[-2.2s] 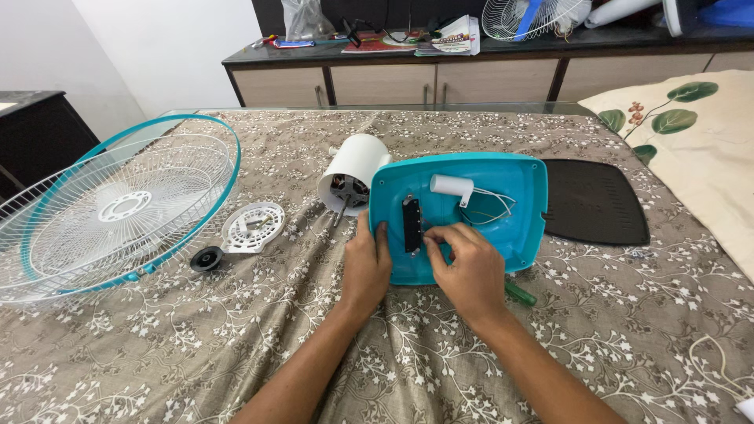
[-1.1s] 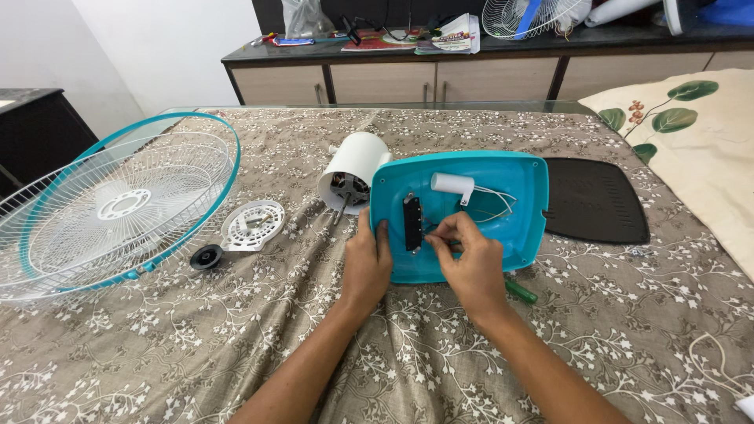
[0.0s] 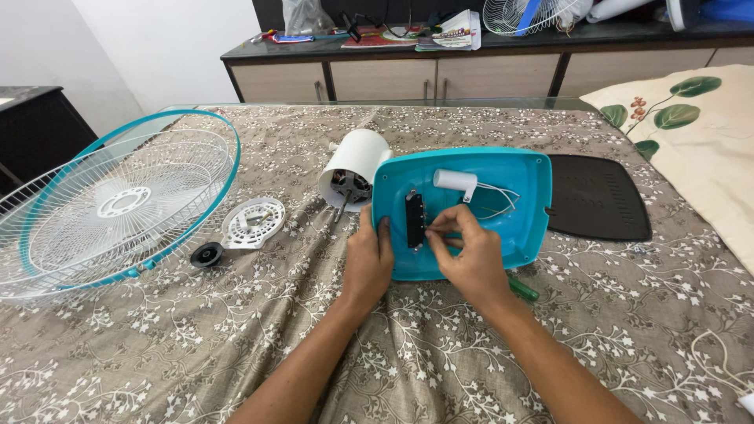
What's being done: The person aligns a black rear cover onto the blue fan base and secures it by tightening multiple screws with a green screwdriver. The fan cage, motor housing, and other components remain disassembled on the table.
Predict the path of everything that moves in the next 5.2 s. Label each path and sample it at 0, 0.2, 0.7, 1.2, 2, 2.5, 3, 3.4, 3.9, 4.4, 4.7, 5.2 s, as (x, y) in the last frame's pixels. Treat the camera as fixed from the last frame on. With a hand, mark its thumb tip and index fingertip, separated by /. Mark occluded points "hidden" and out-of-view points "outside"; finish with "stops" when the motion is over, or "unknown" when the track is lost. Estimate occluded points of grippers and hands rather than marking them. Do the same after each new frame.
left hand: (386, 220)/(384, 210) (387, 220)/(385, 210) (388, 219)/(385, 212) (386, 219)/(383, 211) (388, 219)/(385, 211) (387, 219)/(384, 209) (387, 218)/(384, 208) (396, 218)/(388, 208) (407, 224)/(388, 209) (407, 224)/(387, 207) (412, 226)/(386, 204) (409, 232)/(389, 205)
right hand: (429, 233)/(438, 223) (430, 234)/(436, 224) (433, 233)/(436, 215) (431, 234)/(443, 199) (428, 234)/(425, 200) (430, 243)/(436, 192) (444, 242)/(450, 241) (438, 236)/(435, 221) (439, 237)/(431, 217) (429, 238)/(414, 197) (441, 230)/(430, 198) (470, 222)/(488, 196)

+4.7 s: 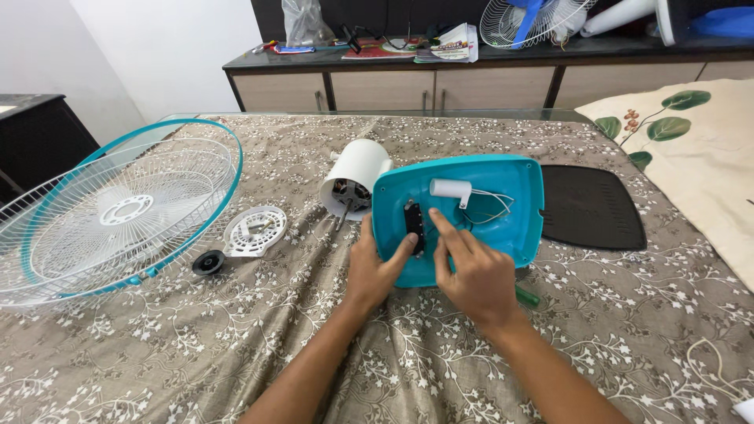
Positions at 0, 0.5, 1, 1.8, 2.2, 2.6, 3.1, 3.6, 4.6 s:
teal fan base: (457, 219) (451, 224) (438, 215) (443, 216) (443, 216) (444, 218) (422, 187) (441, 197) (441, 188)
black vented base cover: (590, 206) (590, 206) (581, 205) (596, 196) (609, 194) (625, 193) (624, 194) (482, 229) (464, 233)
left hand: (414, 236)/(388, 214) (411, 242)/(391, 215) (402, 238)/(379, 216) (399, 233)/(370, 212) (395, 230)/(364, 208) (372, 226)/(363, 209) (374, 241)/(339, 208) (390, 248)/(398, 242) (416, 283)/(375, 193)
right hand: (443, 240)/(433, 209) (471, 232)/(489, 207) (553, 238)/(558, 222) (581, 202)/(589, 205) (635, 189)/(640, 192) (739, 249)/(724, 241) (715, 256)/(698, 246) (579, 223)/(562, 231) (544, 207)/(542, 199)

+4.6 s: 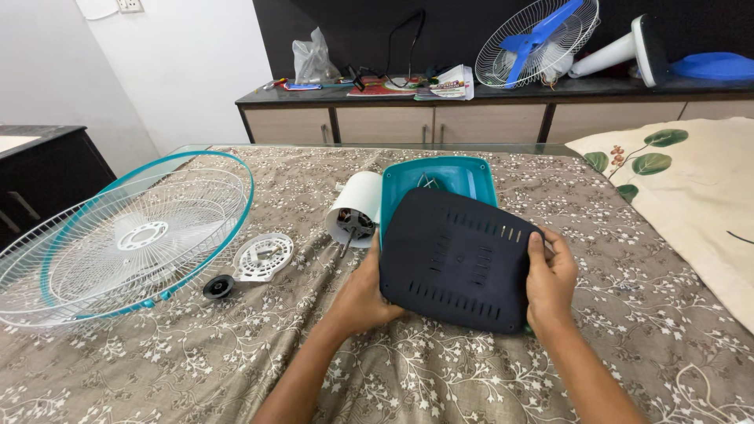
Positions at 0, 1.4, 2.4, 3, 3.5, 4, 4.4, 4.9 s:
teal fan base: (438, 218) (437, 232) (437, 232) (437, 232) (437, 232) (434, 234) hidden hidden
black vented base cover: (461, 259) (408, 235) (446, 225) (442, 203) (448, 226) (436, 230) (435, 229) (441, 226)
green screwdriver: hidden (527, 312) (591, 287) stops
left hand: (415, 306)/(377, 221) (345, 243)/(350, 238) (409, 269)/(402, 259) (396, 256)/(388, 251) (399, 265)/(388, 263) (391, 260)/(379, 264) (388, 258)/(377, 261) (393, 261)/(383, 249)
right hand: (535, 236)/(533, 228) (510, 307)/(515, 285) (493, 244)/(494, 285) (490, 244)/(483, 238) (498, 249)/(511, 231) (485, 252)/(499, 235) stops

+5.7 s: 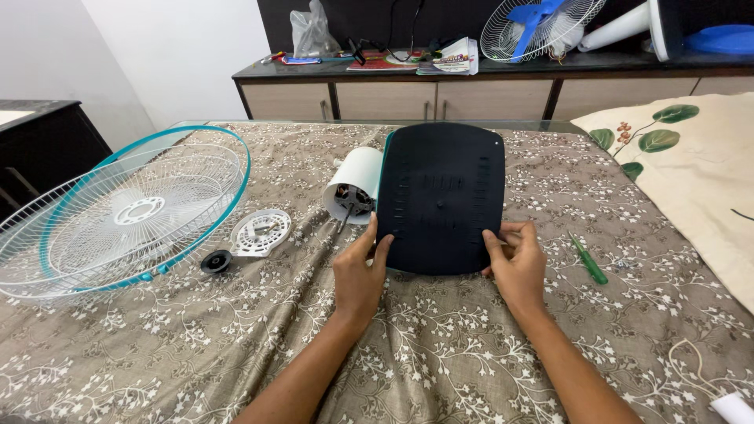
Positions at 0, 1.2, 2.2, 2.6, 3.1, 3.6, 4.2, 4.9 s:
teal fan base: (438, 200) (434, 205) hidden hidden (437, 219) stops
black vented base cover: (441, 200) (436, 203) (429, 201) (432, 204) (439, 219) stops
left hand: (391, 238)/(374, 214) (388, 242)/(377, 229) (388, 239)/(367, 208) (389, 240)/(369, 209) (404, 233)/(390, 217) (404, 220)/(374, 192) (420, 153)/(407, 144) (488, 164)/(477, 137)
right hand: (486, 234)/(499, 231) (485, 226)/(494, 221) (482, 233)/(490, 212) (483, 239)/(490, 217) (490, 228)/(493, 229) (487, 213)/(485, 218) (487, 216)/(486, 211) (484, 215)/(478, 210)

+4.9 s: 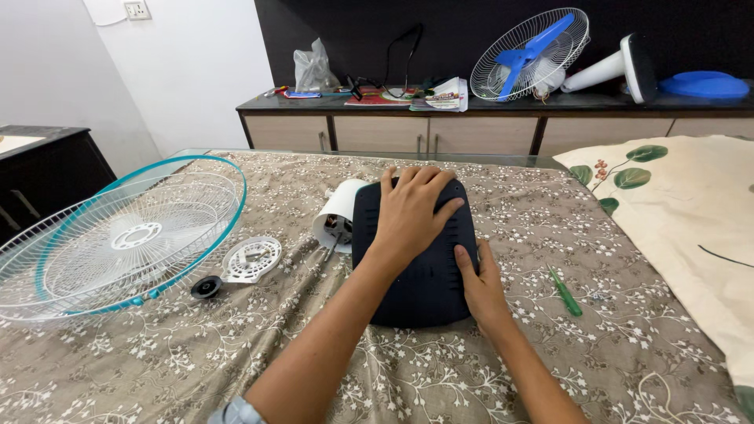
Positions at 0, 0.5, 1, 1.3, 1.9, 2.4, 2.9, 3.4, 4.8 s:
left hand: (460, 201)/(449, 176) (482, 204)/(461, 183) (486, 205)/(460, 183) (489, 219)/(444, 190) (480, 218)/(441, 186) (444, 264)/(431, 210) (407, 269)/(340, 228) (398, 269)/(355, 233) (392, 269)/(360, 230)
right hand: (459, 247)/(455, 242) (462, 250)/(461, 240) (461, 253)/(466, 238) (460, 256)/(456, 247) (458, 252)/(453, 243) (454, 253)/(451, 240) (456, 251)/(456, 241) (555, 265)/(561, 262) (480, 263)/(478, 253)

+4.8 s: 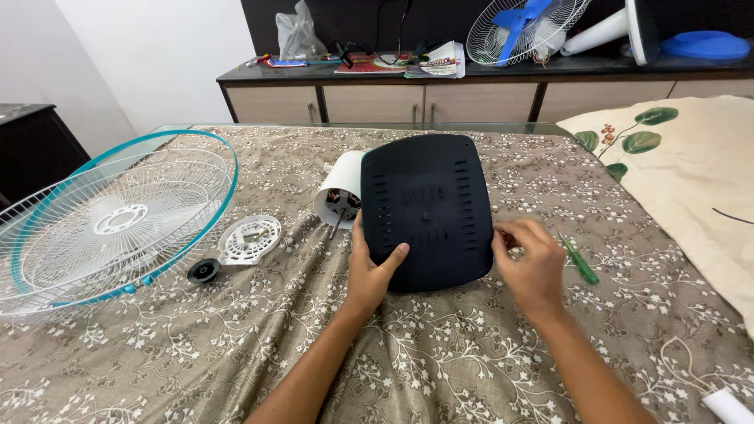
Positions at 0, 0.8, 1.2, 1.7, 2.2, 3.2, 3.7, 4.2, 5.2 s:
green screwdriver: (580, 261) (580, 261) (580, 261) (580, 261) (580, 261) (580, 261) (580, 261) (574, 256) (521, 291)
left hand: (405, 245)/(368, 205) (406, 245)/(373, 207) (406, 244)/(374, 206) (406, 246)/(374, 209) (405, 246)/(374, 209) (406, 242)/(381, 206) stops
right hand: (497, 235)/(496, 225) (480, 273)/(476, 261) (480, 279)/(476, 271) (489, 285)/(485, 276) (489, 278)/(485, 270) (486, 274)/(484, 269) (489, 273)/(485, 268) (570, 265)/(577, 246) (507, 294)/(502, 284)

